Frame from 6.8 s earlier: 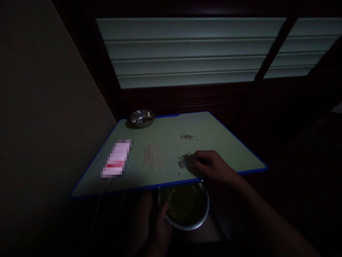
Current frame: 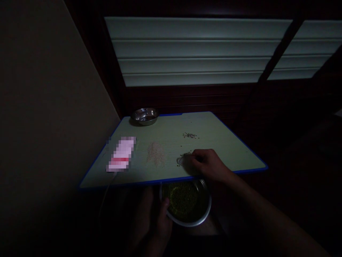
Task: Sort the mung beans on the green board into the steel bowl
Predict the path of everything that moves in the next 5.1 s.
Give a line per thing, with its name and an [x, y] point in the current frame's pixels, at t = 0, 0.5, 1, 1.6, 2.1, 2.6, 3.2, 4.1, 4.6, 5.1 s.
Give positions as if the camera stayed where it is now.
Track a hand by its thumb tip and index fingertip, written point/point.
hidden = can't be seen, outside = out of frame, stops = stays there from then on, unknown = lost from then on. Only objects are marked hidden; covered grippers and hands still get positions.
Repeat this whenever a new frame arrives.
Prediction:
clear plastic spoon: [184, 159] [182, 160] [180, 165] [174, 171] [191, 149] [193, 150] [197, 153] [178, 153] [170, 148] [175, 143]
small cluster of mung beans: [181, 159] [179, 160] [180, 161] [183, 156] [185, 153] [185, 153] [187, 154] hidden hidden hidden
left hand: [164, 198]/[156, 185] [164, 196]/[152, 184] [163, 196]/[157, 185] [156, 195]/[157, 188] [160, 195]/[154, 185] unknown
right hand: [190, 160]/[193, 165] [187, 160]/[190, 166] [188, 167]/[191, 170] [182, 171]/[185, 175] [197, 149]/[198, 154] [201, 149]/[203, 155] [202, 154]/[205, 159] [182, 158]/[181, 157] [171, 152]/[171, 150] [179, 148]/[178, 143]

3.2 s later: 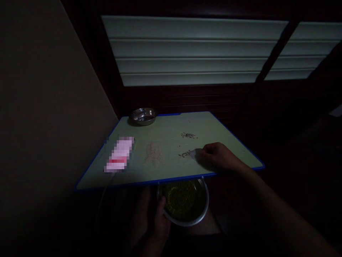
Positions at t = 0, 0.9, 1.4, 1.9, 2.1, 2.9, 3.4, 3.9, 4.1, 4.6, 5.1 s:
clear plastic spoon: [195, 153] [177, 153] [168, 148] [173, 143] [188, 139] [192, 150] stops
right hand: [200, 154]/[203, 159] [180, 158]/[179, 157] [170, 152]/[170, 150] [177, 148]/[176, 143] [193, 146]/[190, 141] [199, 150]/[197, 152] [199, 150]/[196, 153] stops

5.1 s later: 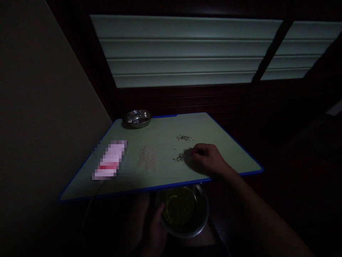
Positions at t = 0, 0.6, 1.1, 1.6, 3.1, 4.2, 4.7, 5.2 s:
left hand: [162, 201]/[163, 191] [162, 201]/[159, 189] [162, 202]/[163, 192] [161, 201]/[162, 194] [163, 201]/[161, 190] [162, 202]/[160, 190] [162, 202]/[161, 190] [163, 202]/[156, 188]

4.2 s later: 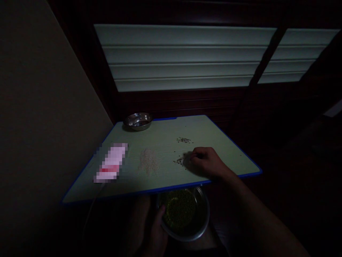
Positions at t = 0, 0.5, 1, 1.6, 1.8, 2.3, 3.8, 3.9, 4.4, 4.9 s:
clear plastic spoon: [186, 158] [185, 158] [185, 159] [186, 156] [187, 156] [186, 158] [181, 167] [180, 167] [181, 175] [182, 162]
right hand: [193, 159]/[193, 163] [192, 159]/[191, 162] [192, 161]/[191, 164] [192, 157]/[191, 161] [193, 157]/[193, 161] [193, 158]/[192, 162] [187, 168]/[190, 173] [187, 169]/[190, 174] [188, 178]/[191, 182] [190, 163]/[192, 167]

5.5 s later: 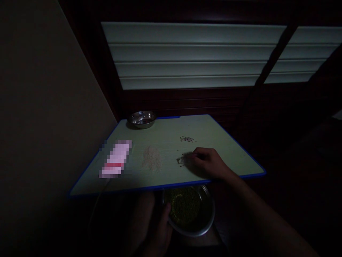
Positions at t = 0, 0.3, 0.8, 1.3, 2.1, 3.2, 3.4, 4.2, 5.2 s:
left hand: [167, 203]/[166, 193] [168, 204]/[165, 193] [168, 204]/[167, 192] [163, 205]/[162, 194] [164, 202]/[163, 192] [161, 202]/[163, 193] [160, 201]/[164, 194] [163, 204]/[164, 193] [163, 199]/[167, 192]

